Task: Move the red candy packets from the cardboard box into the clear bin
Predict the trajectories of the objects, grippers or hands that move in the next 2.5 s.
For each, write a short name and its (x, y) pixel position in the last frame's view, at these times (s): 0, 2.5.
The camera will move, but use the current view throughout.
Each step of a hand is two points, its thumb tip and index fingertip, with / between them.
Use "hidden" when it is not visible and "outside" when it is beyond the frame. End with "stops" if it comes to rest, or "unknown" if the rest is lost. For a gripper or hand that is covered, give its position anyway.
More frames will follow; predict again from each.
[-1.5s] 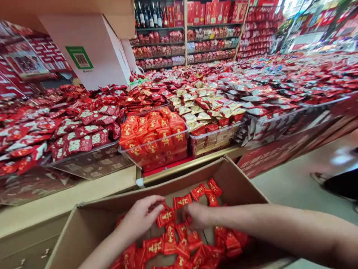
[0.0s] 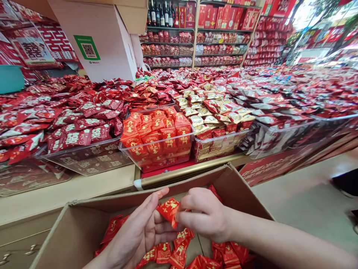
small bunch of red candy packets with gold print: (169, 211) (133, 106)
left hand: (160, 194)/(169, 188) (126, 115)/(132, 116)
right hand: (184, 221)/(179, 223) (142, 109)/(144, 109)

